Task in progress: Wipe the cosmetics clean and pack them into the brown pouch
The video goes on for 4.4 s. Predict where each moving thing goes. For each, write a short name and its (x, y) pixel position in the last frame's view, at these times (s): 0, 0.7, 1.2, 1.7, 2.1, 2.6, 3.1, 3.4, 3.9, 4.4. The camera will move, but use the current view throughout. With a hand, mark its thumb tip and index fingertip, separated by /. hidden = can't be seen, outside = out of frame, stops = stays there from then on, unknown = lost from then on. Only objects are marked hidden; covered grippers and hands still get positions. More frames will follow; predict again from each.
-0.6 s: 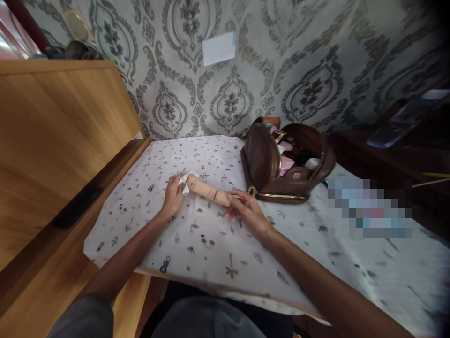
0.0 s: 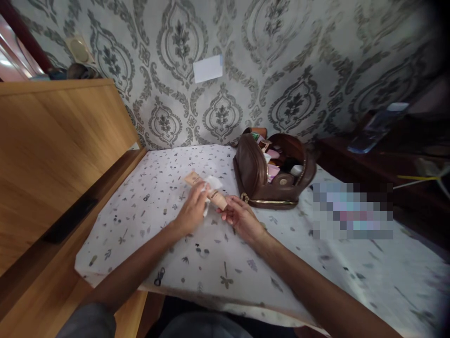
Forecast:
beige cosmetic tube: (207, 191) (206, 181) (218, 177) (296, 154) (331, 131) (293, 143) (280, 152) stops
white tissue: (211, 187) (219, 201) (207, 166) (255, 178) (261, 181) (243, 198) (243, 201) stops
left hand: (203, 200)/(210, 185) (226, 186)/(222, 195) (203, 141)/(204, 150) (267, 148)/(259, 157) (259, 168)/(253, 178) (241, 187)/(237, 195) (242, 190)/(237, 199) stops
right hand: (224, 198)/(226, 203) (223, 202)/(223, 195) (235, 199)/(235, 191) (392, 138)/(363, 139) (405, 134)/(403, 139) (306, 152)/(311, 149) (288, 163)/(287, 158) (294, 164)/(287, 156) (296, 162)/(283, 157) (290, 159)/(285, 159)

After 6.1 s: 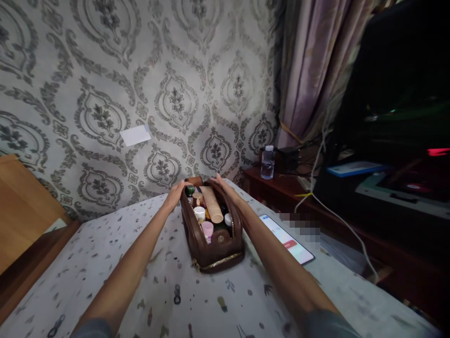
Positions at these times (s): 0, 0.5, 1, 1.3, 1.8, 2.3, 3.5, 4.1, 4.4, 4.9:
left hand: (185, 178)/(193, 185) (192, 185)/(194, 187) (192, 186)/(192, 183) (192, 186)/(191, 180) (192, 187)/(189, 180) (191, 186)/(189, 180) (195, 185)/(197, 179) (194, 200)/(199, 189) (208, 215)/(201, 198) (207, 211)/(199, 196)
right hand: (217, 174)/(206, 179) (209, 178)/(206, 182) (200, 184)/(197, 182) (200, 183)/(201, 178) (200, 183)/(198, 178) (201, 180)/(201, 175) (202, 188)/(198, 187) (211, 195)/(204, 187) (217, 200)/(210, 193) (228, 206)/(220, 197)

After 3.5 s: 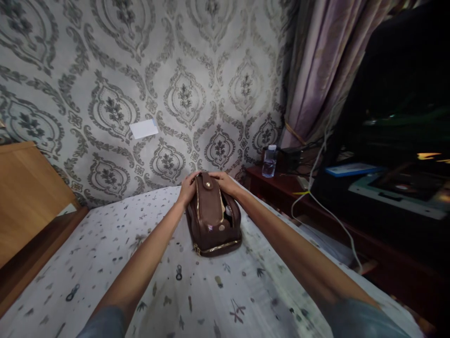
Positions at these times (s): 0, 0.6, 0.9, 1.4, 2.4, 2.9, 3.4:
left hand: (200, 178)/(201, 173) (198, 191)/(204, 182) (212, 204)/(205, 189) (211, 201)/(204, 188) (206, 198)/(203, 192) unknown
right hand: (206, 181)/(202, 180) (215, 187)/(208, 181) (220, 192)/(214, 186) (230, 198)/(223, 190) (213, 215)/(218, 198) (206, 206)/(219, 186) (205, 209)/(214, 190)

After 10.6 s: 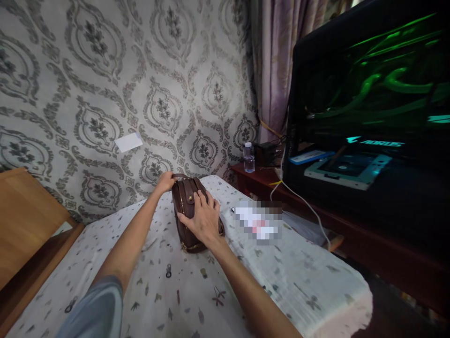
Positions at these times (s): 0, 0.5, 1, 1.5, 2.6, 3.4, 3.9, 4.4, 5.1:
left hand: (178, 179)/(173, 180) (180, 179)/(176, 181) (183, 181)/(183, 181) (189, 178)/(188, 172) (181, 180)/(180, 181) (177, 186)/(176, 189) (176, 182)/(176, 185) (188, 183)/(186, 183) (199, 179)/(195, 185)
right hand: (180, 212)/(194, 193) (180, 213)/(193, 191) (187, 209)/(191, 192) (183, 227)/(192, 202) (185, 223)/(194, 202) (189, 220)/(194, 202) (191, 220)/(194, 202) (190, 220)/(197, 201) (193, 218)/(201, 201)

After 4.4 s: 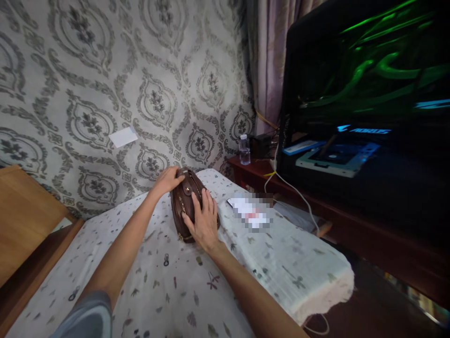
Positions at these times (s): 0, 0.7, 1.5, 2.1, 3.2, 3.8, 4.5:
left hand: (183, 176)/(181, 176) (195, 171)/(191, 178) (176, 184)/(175, 185) (175, 187)/(177, 189) (195, 177)/(193, 181) (179, 190)/(182, 186) (179, 201)/(180, 205)

